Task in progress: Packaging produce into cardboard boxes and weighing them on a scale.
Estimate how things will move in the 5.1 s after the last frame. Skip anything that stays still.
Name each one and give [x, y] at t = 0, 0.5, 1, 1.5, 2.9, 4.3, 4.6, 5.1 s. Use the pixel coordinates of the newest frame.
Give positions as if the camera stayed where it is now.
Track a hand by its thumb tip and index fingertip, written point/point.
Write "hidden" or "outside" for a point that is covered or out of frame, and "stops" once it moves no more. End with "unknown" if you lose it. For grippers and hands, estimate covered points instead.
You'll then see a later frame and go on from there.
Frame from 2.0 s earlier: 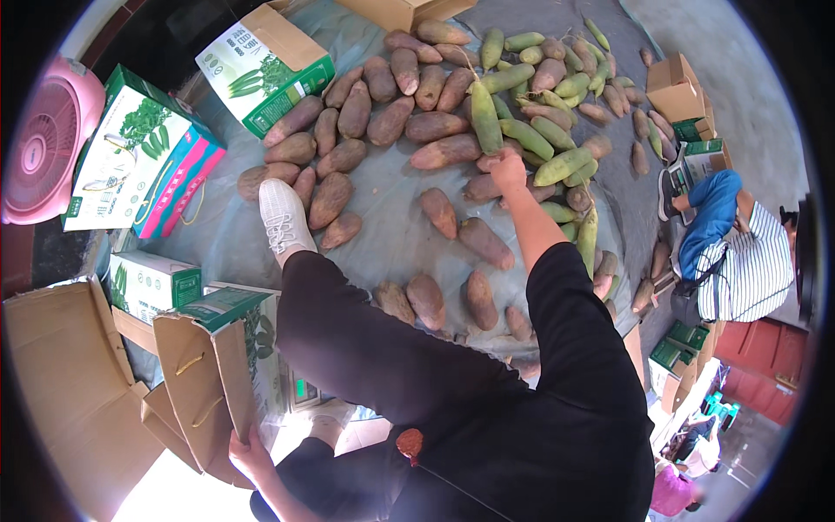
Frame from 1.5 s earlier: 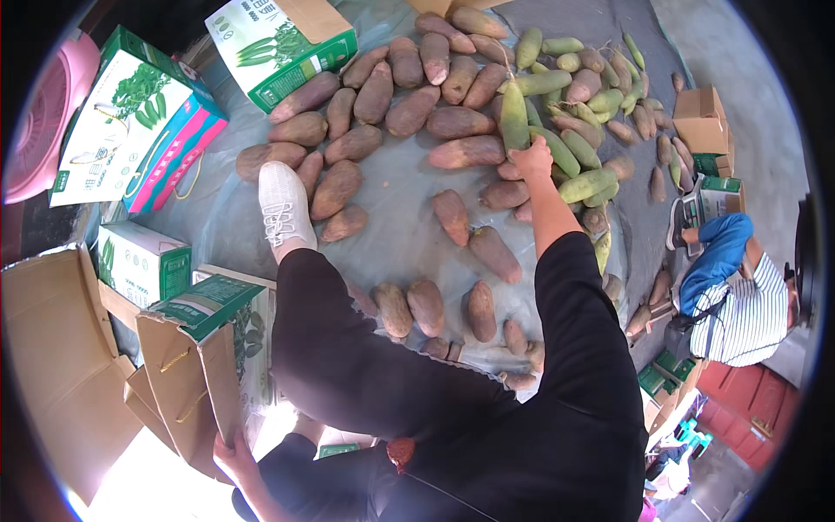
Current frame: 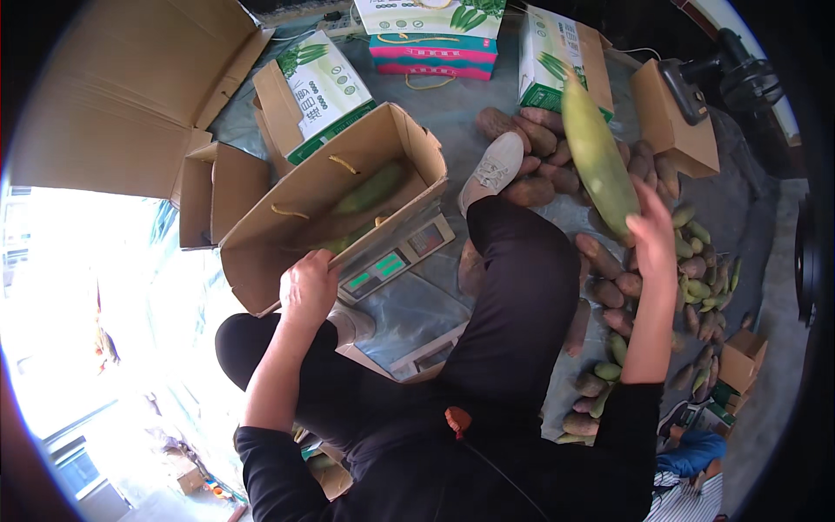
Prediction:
long green fruit with stem: [616, 390] [616, 390] [616, 390] [616, 390] [615, 389] [603, 282] [534, 155] hidden
left hand: [338, 269]/[330, 260] [334, 269]/[326, 261] [329, 259]/[317, 252] [321, 257]/[312, 248] [307, 252]/[299, 237] [339, 274]/[330, 265] [341, 273]/[333, 265] [334, 260]/[324, 246]
right hand: [632, 216]/[628, 180] [332, 205]/[313, 180] [263, 222]/[271, 213] [580, 250]/[582, 245] [593, 394]/[598, 404] [605, 323]/[613, 309] [600, 218]/[601, 161] [236, 249]/[244, 247]

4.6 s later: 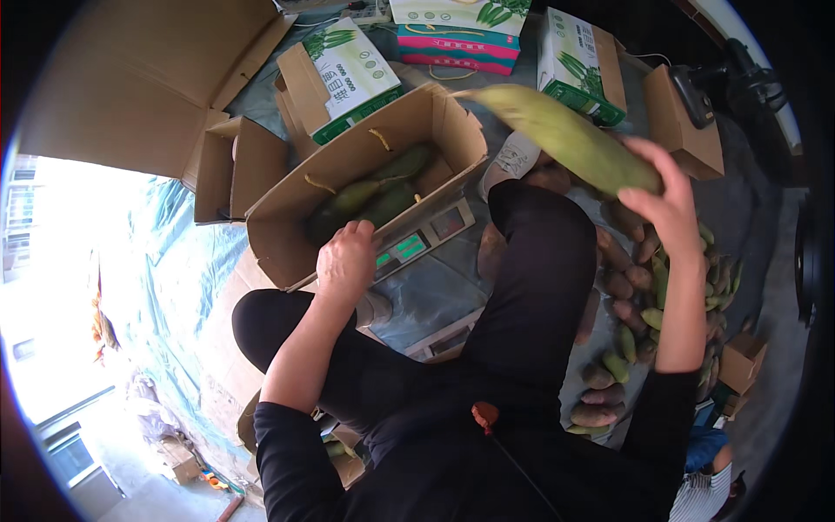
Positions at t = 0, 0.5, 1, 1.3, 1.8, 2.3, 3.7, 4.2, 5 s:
small brown oblong fruit: [541, 207] [541, 207] [541, 207] [541, 207] [541, 207] [541, 207] [561, 212] [547, 222] [417, 83]
left hand: [374, 245]/[366, 236] [367, 231]/[358, 216] [356, 231]/[347, 222] [364, 230]/[352, 217] [357, 224]/[346, 212] [357, 224]/[348, 218] [345, 230]/[330, 222] [350, 235]/[339, 230] [366, 229]/[355, 223]
right hand: [629, 193]/[629, 143] [277, 206]/[284, 205] [592, 214]/[594, 203] [555, 325]/[553, 324] [536, 334]/[536, 331] [533, 330]/[531, 327] [557, 225]/[561, 214] [538, 232]/[550, 233] [454, 122]/[459, 74]

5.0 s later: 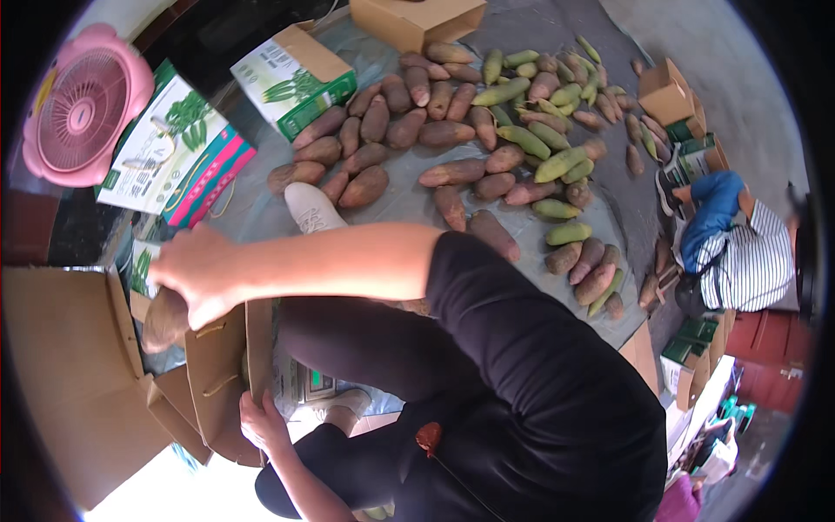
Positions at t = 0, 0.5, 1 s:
left hand: [264, 393]/[255, 396] [259, 394]/[244, 394] [254, 396]/[236, 395]
right hand: [198, 318]/[170, 285] [401, 233]/[400, 219] [477, 272]/[479, 275]

